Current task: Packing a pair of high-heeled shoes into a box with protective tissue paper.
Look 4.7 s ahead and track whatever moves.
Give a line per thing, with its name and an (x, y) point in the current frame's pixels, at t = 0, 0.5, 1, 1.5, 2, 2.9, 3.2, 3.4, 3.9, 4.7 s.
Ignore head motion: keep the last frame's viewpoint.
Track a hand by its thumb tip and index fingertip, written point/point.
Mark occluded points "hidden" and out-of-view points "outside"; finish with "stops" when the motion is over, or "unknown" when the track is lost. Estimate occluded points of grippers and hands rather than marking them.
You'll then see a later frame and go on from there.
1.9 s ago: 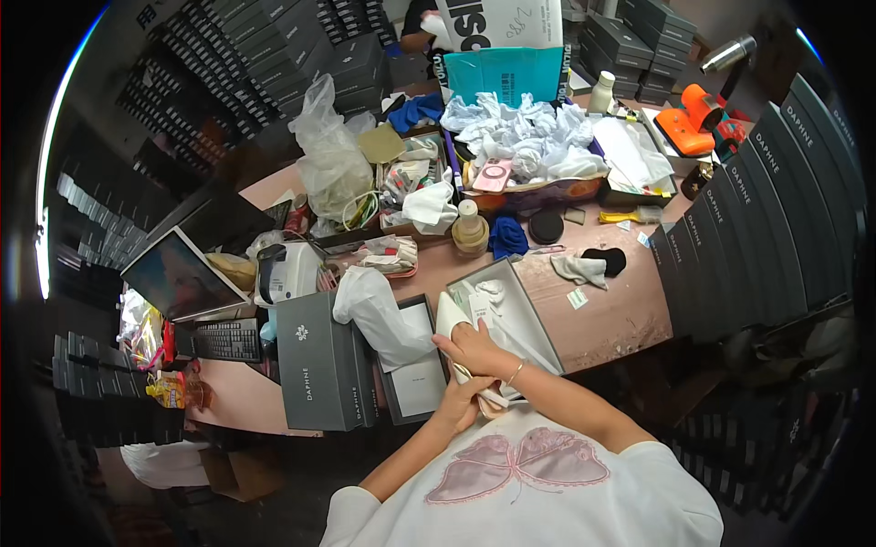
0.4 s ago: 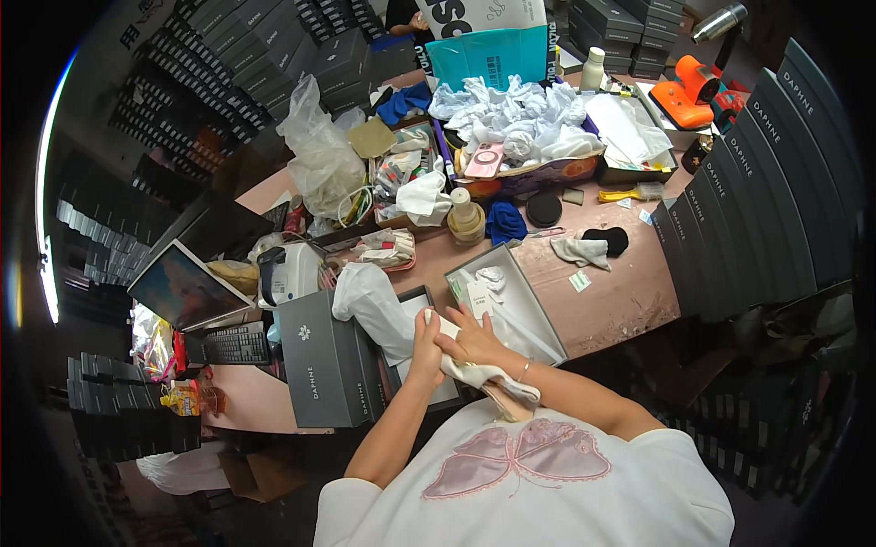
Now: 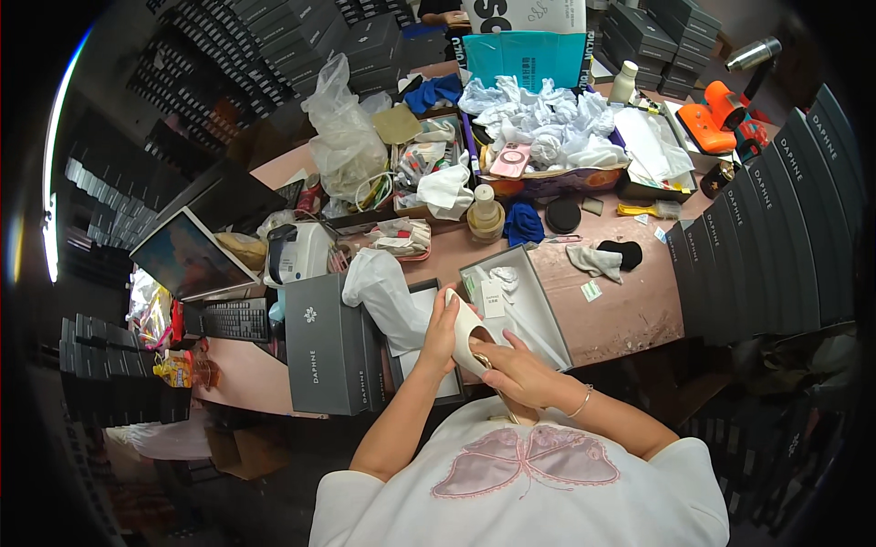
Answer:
white slingback high-heeled shoe: (476, 347) (474, 338) (467, 348) (477, 333) (482, 336) (415, 316) stops
white slingback high-heeled shoe: hidden hidden hidden hidden hidden (499, 345) (473, 350) (470, 359) (446, 364) (454, 398)
white tissue wrapping bag: (527, 328) (527, 328) (527, 328) (527, 328) (527, 328) (491, 338) (469, 332) (471, 340) (451, 338) (441, 376)
crumpled tissue paper wad: (504, 279) (504, 279) (505, 271) (478, 326) (480, 323) hidden hidden hidden hidden hidden
left hand: (451, 296)/(453, 285) (455, 324)/(460, 317) (458, 352)/(476, 350) (499, 372)/(483, 339) (492, 377)/(486, 347) (516, 375)/(480, 343) (451, 363)/(458, 353) (439, 362)/(451, 354) (407, 360)/(428, 347) (415, 413)/(432, 405)
right hand: (483, 373)/(474, 360) (451, 362)/(467, 342) (506, 279)/(505, 271) (491, 339)/(485, 320) (476, 326)/(483, 288) (503, 348)/(509, 320) (495, 334)/(490, 305) (483, 339)/(484, 323) (466, 406)/(474, 399) (464, 240)/(461, 230)

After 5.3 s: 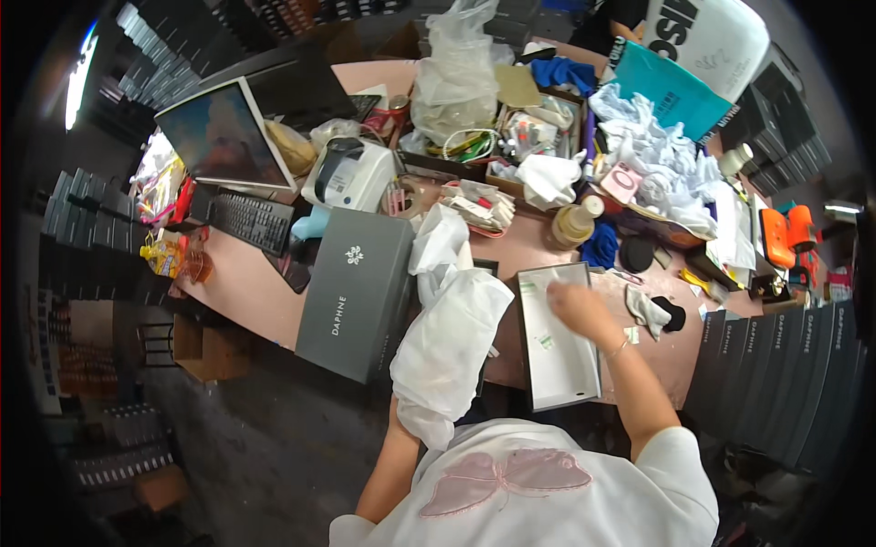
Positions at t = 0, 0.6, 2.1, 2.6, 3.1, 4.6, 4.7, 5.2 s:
white slingback high-heeled shoe: (438, 369) (495, 421) (507, 357) (503, 341) (528, 344) (522, 366) (519, 363) (510, 364)
white tissue wrapping bag: (446, 353) (516, 420) (599, 341) stops
left hand: (426, 368)/(443, 357) (473, 373)/(487, 382) (508, 381)/(502, 336) (488, 342)/(485, 323) (505, 348)/(508, 330) (518, 293)/(527, 301) (512, 293)/(520, 300) (498, 297)/(499, 293)
right hand: (554, 296)/(552, 288) (560, 437)/(561, 388) (527, 364)/(532, 355) (528, 343)/(527, 357) (502, 343)/(510, 335) (514, 330)/(524, 294) (507, 327)/(521, 293) (495, 331)/(510, 295)

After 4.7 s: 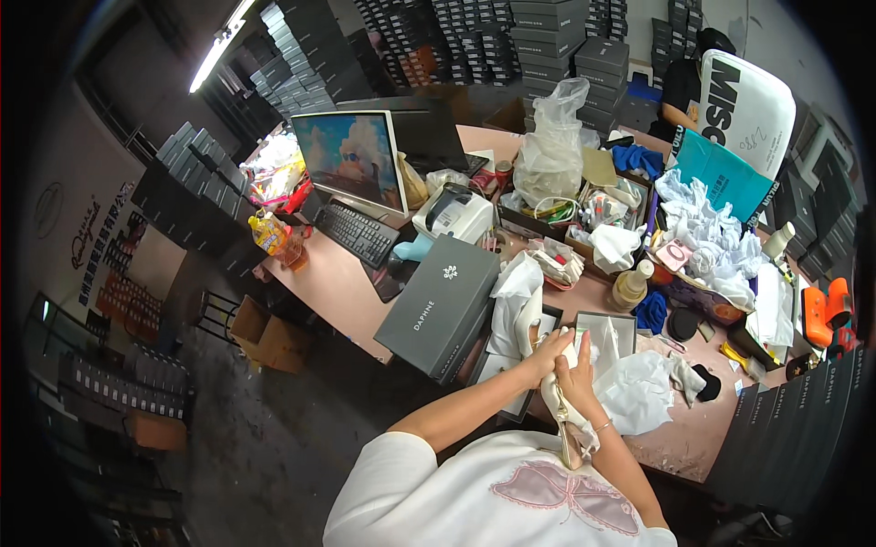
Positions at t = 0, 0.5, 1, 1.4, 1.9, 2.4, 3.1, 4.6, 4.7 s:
white slingback high-heeled shoe: (564, 394) (556, 392) (565, 390) (555, 390) (532, 369) (551, 369) (578, 361) (596, 349) (604, 347)
crumpled tissue paper wad: hidden hidden hidden (594, 350) (584, 351) (568, 378) (581, 350) hidden hidden
left hand: (570, 329)/(576, 340) (558, 330)/(559, 331) (576, 333)/(582, 338) (552, 343)/(558, 351) (521, 378)/(523, 362) (548, 409)/(530, 368) (561, 378)/(574, 370) (570, 356)/(562, 349) (561, 356)/(549, 345)
right hand: (560, 357)/(577, 336) (551, 356)/(569, 334) (559, 401)/(560, 386) (548, 413)/(541, 406) (585, 360)/(581, 347) (559, 388)/(569, 371) (601, 361)/(607, 339) (597, 414)/(594, 411) (604, 414)/(600, 412)

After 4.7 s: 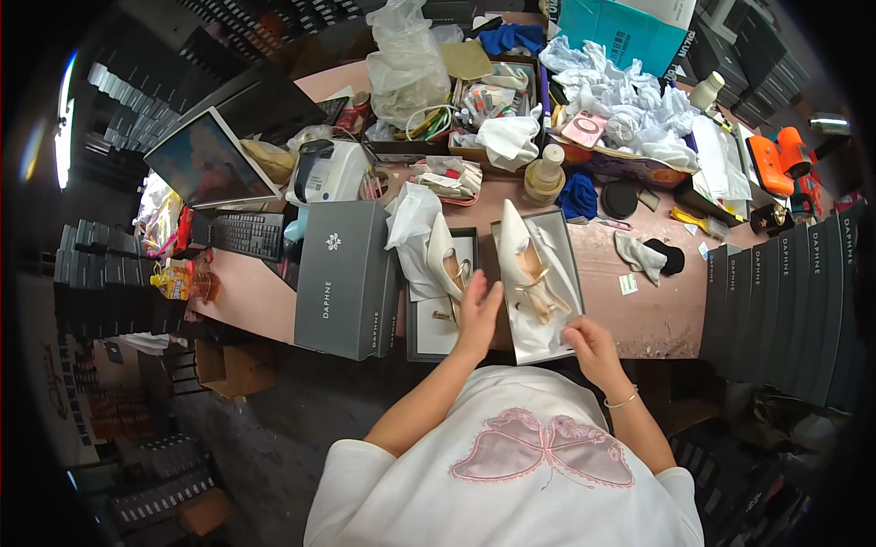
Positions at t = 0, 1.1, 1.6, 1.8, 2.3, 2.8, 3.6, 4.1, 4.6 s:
white slingback high-heeled shoe: (446, 268) (460, 268) (447, 277) (457, 269) (461, 292) (447, 306) (440, 314) (440, 309) (434, 313)
pinkish plastic protective film: hidden (485, 322) (486, 318) (485, 319) (477, 339) (476, 334) (472, 328) (452, 296) (608, 368)
left hand: (491, 282)/(476, 271) (476, 300)/(463, 283) (465, 278)/(467, 273) (472, 279)/(474, 275) (465, 321)/(469, 329) (454, 346)/(458, 352) (453, 337)/(448, 337) (447, 339)/(439, 329) (445, 319)/(434, 307)
right hand: (560, 336)/(556, 334) (484, 327)/(495, 315) (488, 332)/(494, 345) (492, 330)/(496, 343) (460, 314)/(482, 317) (475, 320)/(485, 321) (475, 327)/(475, 324) (455, 306)/(453, 301) (613, 369)/(608, 366)

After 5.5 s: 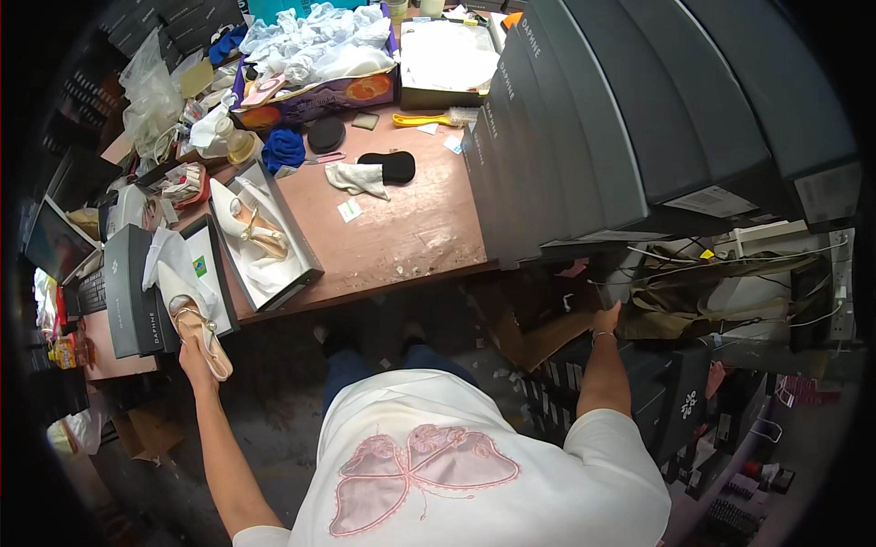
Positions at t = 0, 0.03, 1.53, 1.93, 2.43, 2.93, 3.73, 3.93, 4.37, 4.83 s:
white slingback high-heeled shoe: (188, 316) (188, 316) (203, 334) (215, 320) (218, 329) (225, 334) (236, 327) (237, 322) (241, 329) (252, 307)
pinkish plastic protective film: (606, 298) (608, 297) (559, 289) (572, 295) (531, 289) (528, 319) (554, 320) (561, 331) (542, 306) hidden
left hand: (191, 335)/(199, 334) (191, 336)/(199, 335) (207, 353)/(217, 351) (217, 339)/(228, 338) (218, 355)/(229, 350) (225, 355)/(235, 350) (233, 344)/(244, 343) (233, 344)/(244, 342) (238, 346)/(249, 343) (252, 328)/(265, 317)
right hand: (603, 309)/(617, 302) (603, 308)/(617, 300) (580, 286)/(577, 287) (570, 302)/(569, 302) (553, 302)/(568, 301) (552, 308)/(551, 312) (579, 306)/(581, 306) (578, 308)/(576, 309) (570, 313)/(569, 315) (415, 330)/(410, 321)

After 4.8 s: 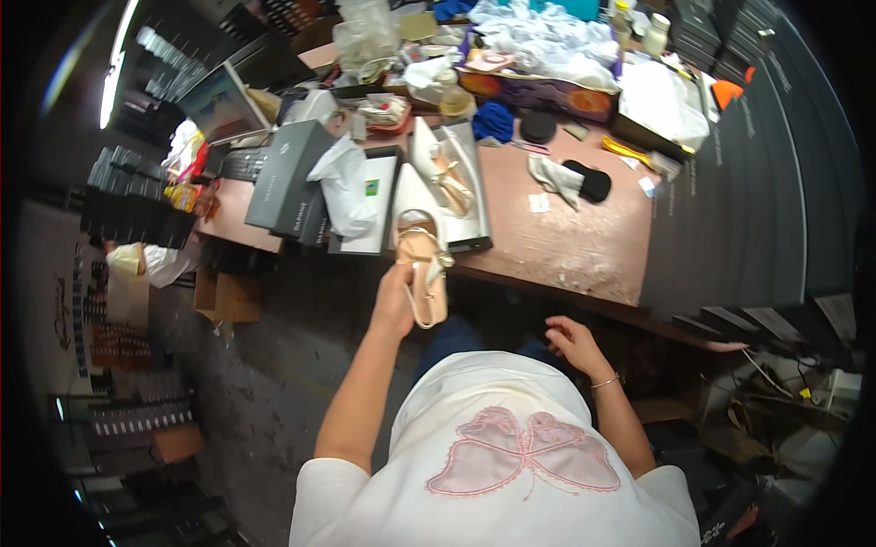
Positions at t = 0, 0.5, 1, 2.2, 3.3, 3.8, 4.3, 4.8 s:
white slingback high-heeled shoe: (419, 243) (385, 223) (351, 188) (397, 131) (366, 110) (413, 110) (481, 74) (473, 88)
black polishing sponge: (590, 182) (590, 182) (590, 182) (588, 149) (364, 139) (498, 146) (605, 231) (578, 166)
off-white wiping cloth: (554, 178) (554, 178) (554, 178) (567, 178) (404, 118) (482, 157) (490, 123) (554, 132)
left hand: (409, 261)/(426, 258) (371, 236)/(408, 235) (346, 191)/(375, 195) (395, 134)/(409, 148) (355, 114)/(376, 123) (407, 111)/(426, 128) (481, 96)/(477, 90) (471, 97)/(474, 102)
right hand: (548, 338)/(547, 327) (386, 292)/(391, 276) (338, 236)/(347, 231) (590, 160)/(598, 137) (371, 168)/(362, 146) (516, 140)/(512, 134) (604, 220)/(622, 216) (583, 157)/(590, 137)

